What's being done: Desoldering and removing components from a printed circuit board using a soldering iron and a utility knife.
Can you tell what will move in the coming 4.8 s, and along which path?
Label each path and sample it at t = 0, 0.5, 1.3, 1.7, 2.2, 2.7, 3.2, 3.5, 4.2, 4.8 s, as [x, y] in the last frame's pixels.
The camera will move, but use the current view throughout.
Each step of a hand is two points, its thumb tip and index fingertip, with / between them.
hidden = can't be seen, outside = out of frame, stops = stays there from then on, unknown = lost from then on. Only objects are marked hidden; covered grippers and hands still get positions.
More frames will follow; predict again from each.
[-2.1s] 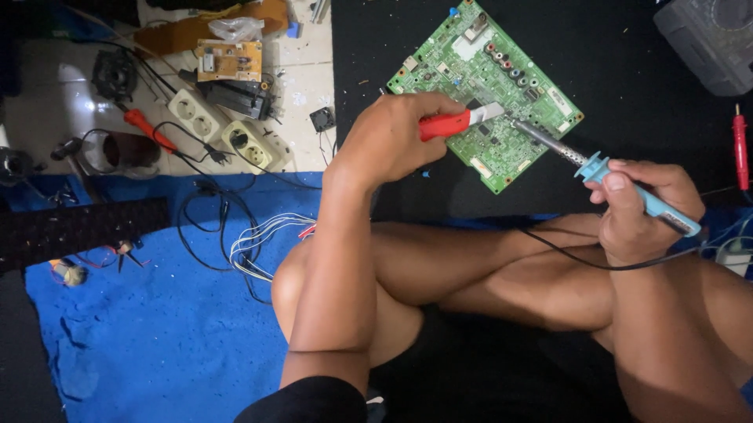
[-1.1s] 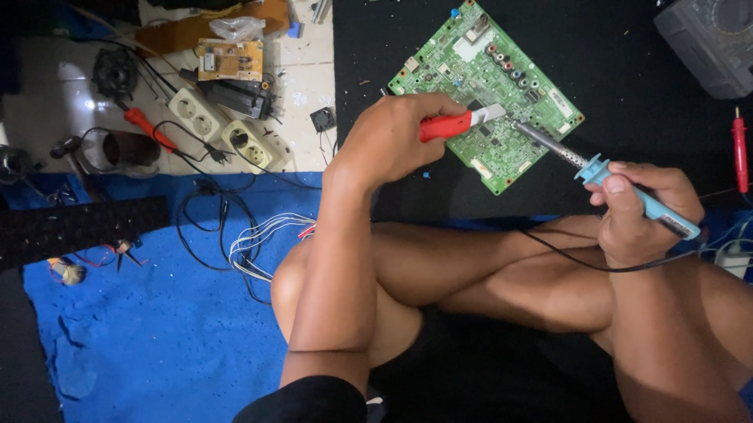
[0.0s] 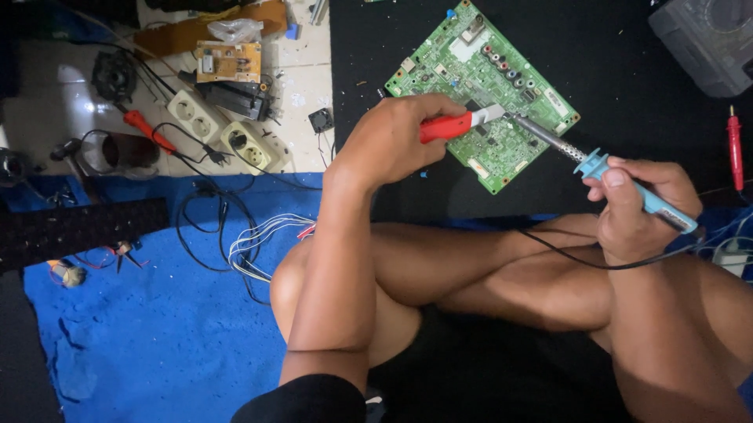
light blue soldering iron: [598, 167] [600, 168] [601, 171] [603, 165] [604, 163] [604, 162] [603, 165] [615, 162] [519, 111] [703, 107]
red utility knife: [441, 127] [440, 127] [430, 119] [429, 120] [430, 120] [431, 120] [430, 121] [430, 120] [94, 109] [211, 76]
left hand: [432, 152]/[456, 112] [431, 152]/[455, 112] [421, 143]/[445, 105] [421, 143]/[444, 106] [420, 141]/[444, 105] [421, 141]/[445, 106] [422, 141]/[445, 105] [421, 142]/[444, 105] [127, 110]/[54, 105] [247, 88]/[174, 59]
right hand: [615, 171]/[621, 169] [618, 171]/[621, 170] [622, 175]/[625, 172] [621, 168]/[625, 166] [621, 167]/[624, 166] [623, 166]/[625, 164] [624, 166]/[626, 167] [640, 167]/[642, 165] [522, 107]/[505, 108] [732, 123]/[736, 102]

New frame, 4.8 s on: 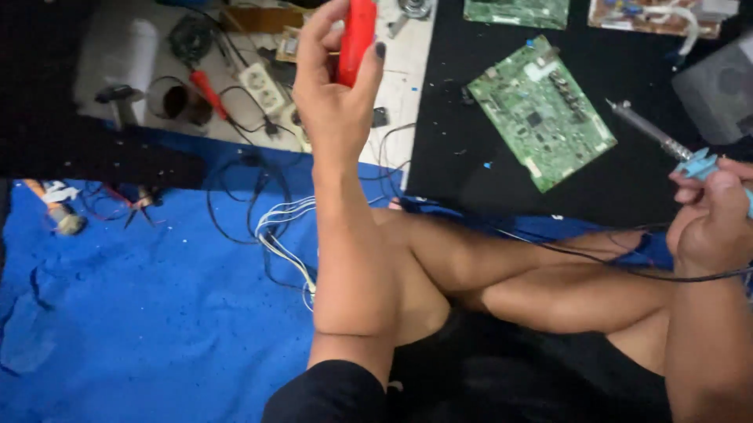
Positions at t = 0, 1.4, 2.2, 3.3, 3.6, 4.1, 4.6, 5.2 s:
light blue soldering iron: [701, 166] [628, 190] [629, 192] [630, 191] [632, 193] [631, 192] [642, 195] [601, 136]
red utility knife: [358, 35] [511, 116] [510, 118] [510, 117] [509, 118] [510, 117] [510, 119] [238, 42]
left hand: [377, 56]/[341, 9] [498, 134]/[527, 98] [497, 137]/[526, 99] [497, 135]/[527, 100] [497, 136]/[525, 100] [497, 137]/[526, 100] [496, 137]/[526, 100] [266, 48]/[201, 24]
right hand: [723, 179]/[725, 165] [645, 193]/[655, 192] [644, 195]/[655, 196] [644, 194]/[654, 195] [647, 195]/[659, 197] [644, 194]/[655, 197] [661, 200]/[672, 200] [601, 151]/[605, 135]

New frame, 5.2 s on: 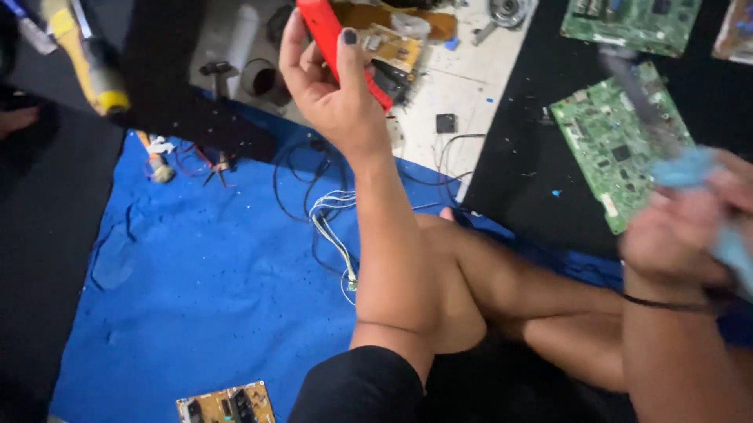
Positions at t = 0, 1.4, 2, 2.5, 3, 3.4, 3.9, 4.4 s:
light blue soldering iron: [685, 172] [728, 238] [733, 233] [736, 236] [735, 238] [738, 236] [752, 236] [741, 234]
red utility knife: [327, 35] [627, 115] [628, 118] [630, 120] [635, 115] [639, 115] [640, 109] [640, 109]
left hand: [350, 43]/[299, 17] [592, 141]/[636, 103] [595, 142]/[632, 110] [595, 144]/[633, 111] [593, 144]/[641, 103] [598, 135]/[644, 104] [664, 166]/[668, 159] [661, 165]/[666, 158]
right hand: [681, 187]/[690, 171] [747, 251]/outside outside outside outside outside outside outside

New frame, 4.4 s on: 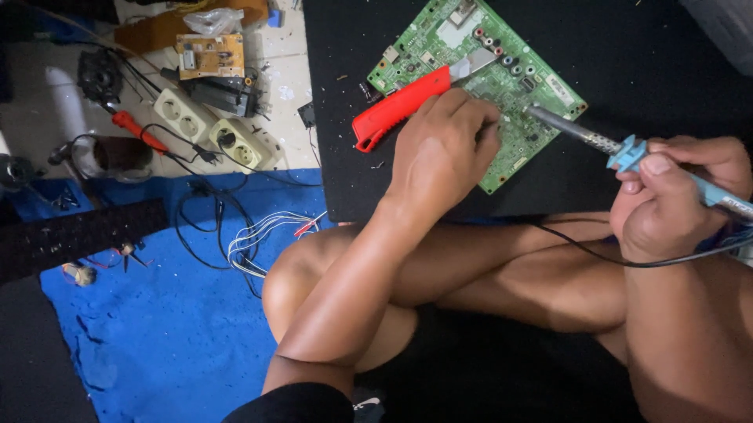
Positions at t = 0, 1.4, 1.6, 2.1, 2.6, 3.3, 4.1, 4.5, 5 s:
light blue soldering iron: [631, 155] [632, 152] [630, 152] [627, 154] [625, 144] [593, 138] [619, 138] [627, 147] [584, 189]
tiny electronic component: hidden hidden [457, 105] [479, 120] [515, 144] [544, 170] [533, 163] [463, 180] [442, 205]
left hand: [490, 128]/[490, 119] [467, 117]/[468, 100] [451, 117]/[447, 107] [470, 132]/[468, 100] [502, 151]/[503, 138] [525, 180]/[532, 153] [511, 171]/[521, 158] [442, 189]/[451, 179] [429, 218]/[437, 203]
right hand: [664, 163]/[678, 159] [668, 160]/[680, 153] [664, 160]/[669, 153] [662, 160]/[674, 153] [638, 173]/[650, 151] [545, 178]/[596, 161] [557, 174]/[625, 162] [562, 179]/[622, 170] [532, 219]/[569, 216]

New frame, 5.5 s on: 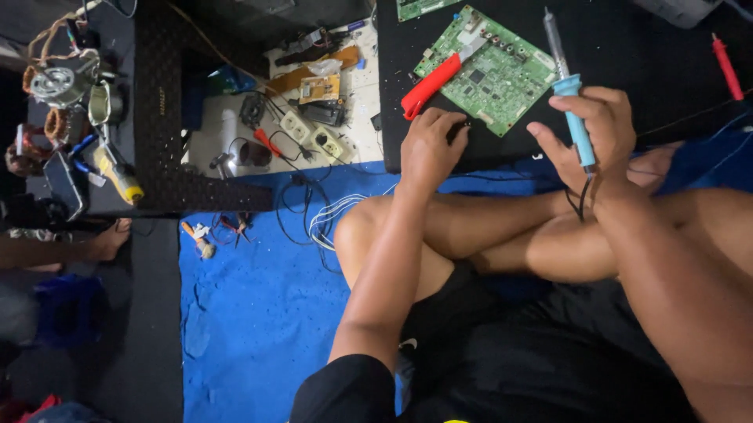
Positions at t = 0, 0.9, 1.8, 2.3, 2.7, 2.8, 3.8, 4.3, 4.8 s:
light blue soldering iron: [567, 88] [521, 71] [541, 86] [539, 99] [523, 78] [523, 81] [521, 87] [528, 90] [526, 123]
tiny electronic component: [468, 122] hidden [452, 93] [446, 88] [486, 110] [491, 112] [495, 117] [470, 104] [443, 92]
left hand: [463, 130]/[463, 120] [451, 116]/[448, 108] [447, 104]/[449, 93] [440, 98]/[442, 87] [474, 119]/[477, 110] [480, 124]/[484, 113] [485, 127]/[487, 115] [464, 112]/[461, 104] [439, 102]/[435, 95]
right hand: [535, 126]/[558, 101] [487, 112]/[501, 82] [523, 117]/[537, 101] [551, 121]/[558, 103] [501, 120]/[524, 91] [498, 121]/[521, 94] [501, 122]/[517, 100] [519, 122]/[528, 108] [535, 137]/[544, 123]

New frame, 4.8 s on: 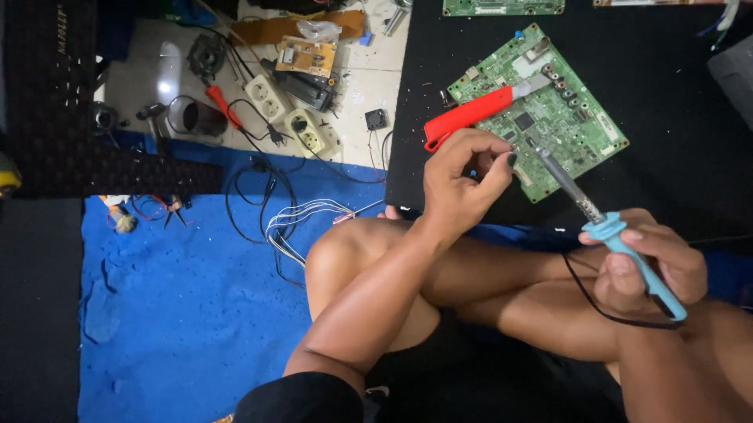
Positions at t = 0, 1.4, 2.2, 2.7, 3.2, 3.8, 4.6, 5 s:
light blue soldering iron: [607, 228] [595, 228] [590, 227] [590, 213] [640, 244] [631, 219] [644, 218] [640, 217]
tiny electronic component: [515, 152] [516, 149] [512, 149] [498, 143] hidden hidden hidden hidden
left hand: [505, 161]/[504, 152] [506, 159]/[503, 149] [502, 160]/[501, 149] [492, 157]/[493, 144] [461, 139]/[463, 125] [493, 145]/[499, 116] [489, 147]/[491, 133] [492, 148]/[500, 138]
right hand: [616, 252]/[633, 238] [605, 253]/[617, 237] [598, 251]/[612, 235] [599, 231]/[611, 221] [636, 262]/[640, 242] [652, 245]/[663, 229] [667, 240]/[676, 225] [663, 239]/[672, 224]

